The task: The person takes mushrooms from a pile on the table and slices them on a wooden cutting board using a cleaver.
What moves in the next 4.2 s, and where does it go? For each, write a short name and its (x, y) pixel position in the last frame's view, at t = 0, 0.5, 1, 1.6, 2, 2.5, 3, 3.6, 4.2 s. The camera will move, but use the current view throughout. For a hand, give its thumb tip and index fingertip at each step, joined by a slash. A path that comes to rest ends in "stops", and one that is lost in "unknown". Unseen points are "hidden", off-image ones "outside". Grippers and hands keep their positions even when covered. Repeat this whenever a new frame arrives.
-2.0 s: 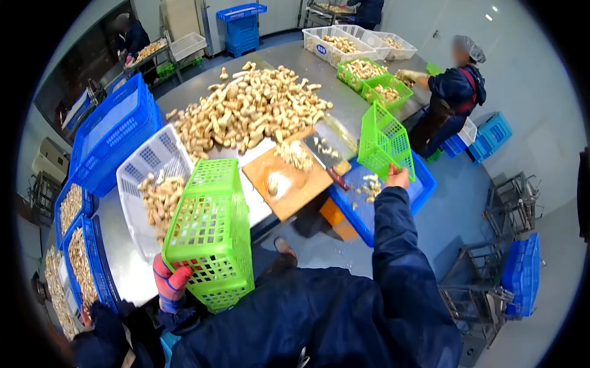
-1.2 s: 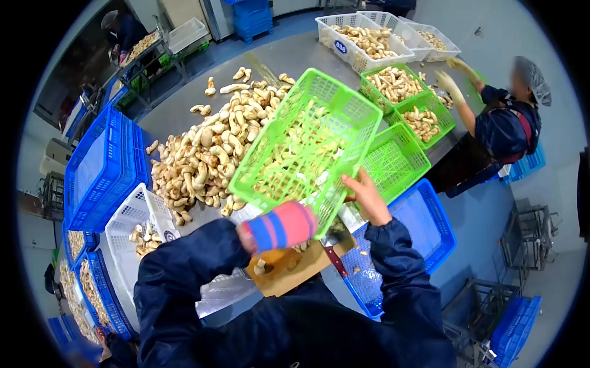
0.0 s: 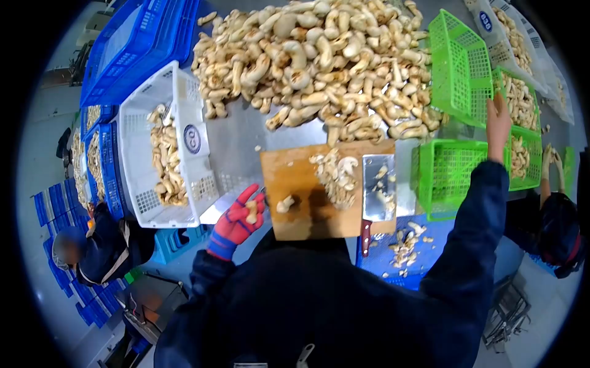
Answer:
green plastic basket: (461, 70) (462, 92) stops
cleaver with dark red handle: (378, 193) (379, 189) (391, 194) (340, 187) (327, 194) (317, 207) (316, 224) (318, 223) (325, 217)
small pale mushroom: (252, 212) (242, 200) (292, 195) (315, 208) hidden hidden hidden hidden (313, 195)
left hand: (247, 211)/(256, 187) (231, 192)/(253, 178) (288, 201)/(302, 176) (312, 214)/(318, 191) (321, 204)/(319, 192) (316, 203)/(311, 197) (309, 199)/(306, 190) (309, 197)/(307, 189) (312, 201)/(310, 195)
right hand: (491, 100)/(498, 93) (358, 227)/(378, 211) (364, 243)/(374, 236) (349, 229)/(352, 227) (338, 236)/(342, 232) (330, 243)/(333, 238) (329, 261)/(333, 255) (330, 259)/(334, 254) (334, 256)/(334, 247)

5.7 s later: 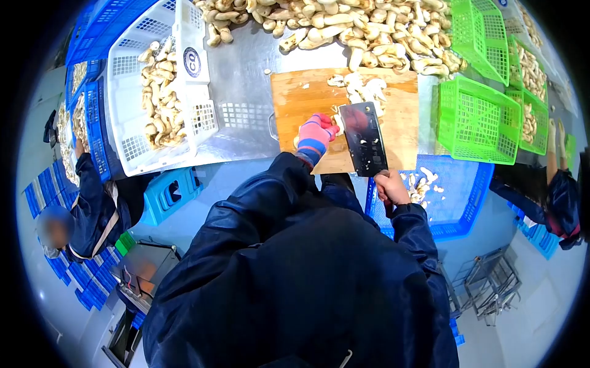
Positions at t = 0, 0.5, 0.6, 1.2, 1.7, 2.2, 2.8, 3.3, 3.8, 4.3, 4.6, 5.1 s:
cleaver with dark red handle: (363, 140) (361, 138) (361, 138) (342, 94) (345, 127) (321, 130) (314, 149) (310, 120) (337, 131) (347, 125) (326, 122) (308, 132)
short stubby mushroom: (297, 142) (297, 142) (297, 142) (299, 136) (301, 131) (307, 124) (306, 124) (305, 123) (127, 102) hidden hidden hidden
pale yellowish mushroom: (293, 40) (293, 40) (293, 40) (293, 40) (293, 40) (293, 40) (293, 40) (293, 40) (293, 40) (290, 62) (308, 118) (303, 118)
left hand: (336, 128)/(330, 122) (334, 127)/(331, 123) (334, 127)/(331, 123) (326, 128)/(326, 124) (309, 139)/(299, 124) (310, 132)/(306, 124) (309, 129)/(304, 119) (305, 130)/(297, 122) (158, 114)/(188, 84) (288, 58)/(293, 57) (299, 118)/(307, 116) (304, 131)/(298, 127)
right hand: (376, 179)/(383, 189) (376, 176)/(384, 186) (375, 175)/(382, 184) (353, 130)/(354, 128) (353, 163)/(354, 160) (334, 170)/(336, 162) (334, 193)/(342, 181) (329, 155)/(330, 153) (352, 166)/(355, 156) (353, 165)/(355, 157) (335, 163)/(337, 159) (325, 175)/(329, 167)

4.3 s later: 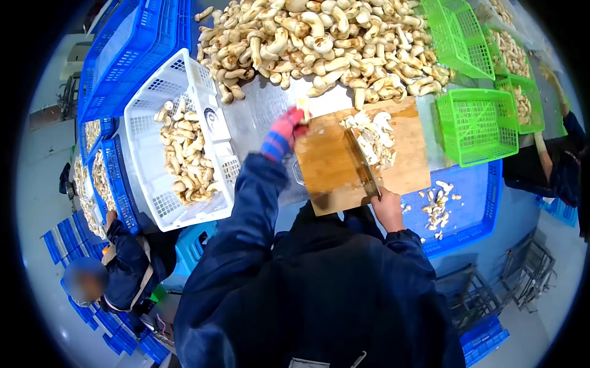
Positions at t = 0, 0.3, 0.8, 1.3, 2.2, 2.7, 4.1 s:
cleaver with dark red handle: (363, 161) (345, 162) (332, 175) (339, 192) (369, 159) (372, 164) (339, 191)
pale yellowish mushroom: (302, 112) (328, 161) (324, 161) (320, 161) (324, 167) hidden hidden
left hand: (301, 109)/(304, 106) (321, 162)/(327, 159) (326, 173)/(320, 170) (322, 176)/(321, 169) (327, 166)/(313, 156) (322, 99)/(311, 86) (317, 168)/(320, 164)
right hand: (375, 196)/(376, 189) (360, 197)/(361, 194) (353, 210)/(355, 202) (363, 229)/(367, 217) (378, 194)/(377, 188) (378, 199)/(378, 189) (362, 226)/(367, 216)

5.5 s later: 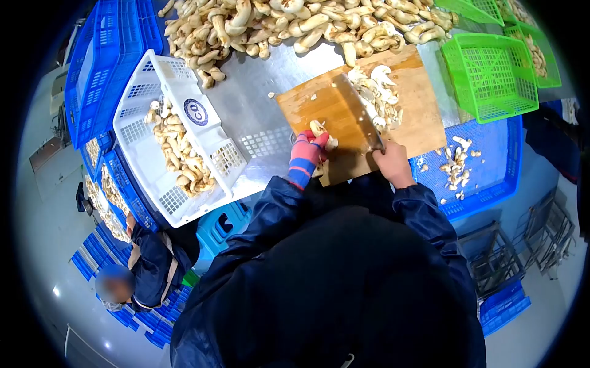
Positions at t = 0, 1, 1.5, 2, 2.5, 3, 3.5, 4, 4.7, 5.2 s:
cleaver with dark red handle: (360, 110) (336, 117) (354, 136) (373, 125) (348, 135) (337, 135) (343, 131) (332, 147) (339, 156) (356, 114)
thick-stemmed cream mushroom: (349, 53) (349, 53) (349, 53) (325, 91) (329, 131) (328, 135) (324, 136) (321, 137) stops
left hand: (327, 138)/(318, 136) (319, 138)/(311, 126) (307, 68)/(315, 47) (327, 100)/(327, 98) (325, 142)/(319, 130) (328, 148)/(314, 140) (334, 145)/(323, 142) (331, 147)/(323, 140) (331, 147)/(321, 144) (325, 139)/(306, 132)
right hand: (377, 151)/(377, 148) (363, 151)/(368, 149) (380, 168)/(379, 159) (383, 165)/(384, 160) (375, 168)/(374, 164) (363, 170)/(364, 167) (373, 165)/(375, 159) (367, 176)/(371, 171) (369, 188)/(371, 182) (379, 149)/(378, 141)

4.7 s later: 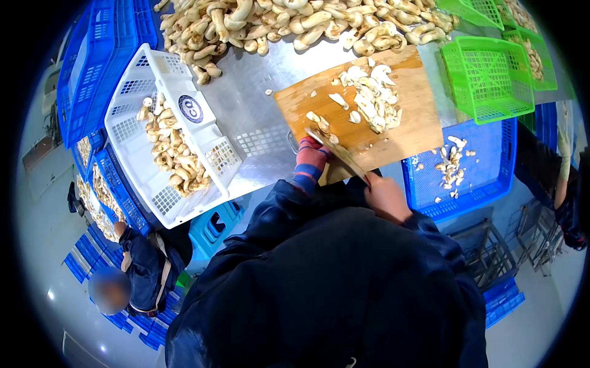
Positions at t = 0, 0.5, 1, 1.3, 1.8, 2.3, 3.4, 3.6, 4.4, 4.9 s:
cleaver with dark red handle: (338, 155) (356, 112) (357, 115) (359, 113) (358, 136) (348, 112) (336, 164) (337, 160) (321, 141) (361, 110)
long curved mushroom: (310, 37) (310, 37) (313, 36) (323, 104) (326, 128) (314, 135) (315, 128) (310, 126) (316, 132) (320, 136)
left hand: (329, 146)/(319, 143) (324, 137)/(305, 130) (311, 47)/(294, 33) (314, 113)/(327, 123) (322, 144)/(319, 143) (312, 146)/(319, 148) (321, 147)/(320, 142) (325, 148)/(323, 143) (327, 148)/(320, 143) (320, 130)/(319, 134)
right hand: (369, 187)/(370, 181) (378, 148)/(377, 141) (377, 149)/(376, 142) (380, 150)/(377, 140) (384, 172)/(383, 167) (368, 153)/(369, 149) (371, 203)/(370, 192) (370, 199)/(373, 193) (356, 173)/(358, 169) (380, 149)/(379, 144)

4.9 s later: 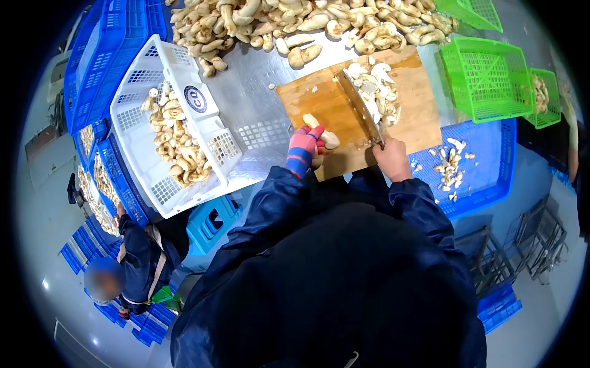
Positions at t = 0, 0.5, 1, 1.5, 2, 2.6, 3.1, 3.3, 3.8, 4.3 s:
cleaver with dark red handle: (360, 106) (357, 108) (358, 109) (351, 124) (339, 116) (333, 128) (344, 154) (334, 141) (342, 133) (349, 139)
long curved mushroom: (320, 131) (156, 139) hidden hidden hidden hidden hidden hidden hidden hidden
brownish mushroom: (305, 55) (305, 55) (317, 58) (324, 120) (314, 125) (321, 128) (316, 124) (317, 125) (321, 127) (319, 133)
left hand: (320, 124)/(319, 129) (166, 141)/(153, 137) (315, 68)/(309, 52) (324, 131)/(317, 118) (318, 126)/(305, 118) (329, 133)/(319, 129) (305, 128)/(316, 127) (324, 129)/(327, 127) (325, 137)/(315, 127) (314, 124)/(309, 122)
right hand: (378, 144)/(378, 139) (377, 146)/(377, 139) (376, 147)/(376, 140) (375, 162)/(373, 157) (360, 153)/(361, 150) (362, 161)/(363, 157) (379, 192)/(382, 185) (366, 173)/(368, 168) (374, 167)/(374, 165) (377, 169)/(375, 162)

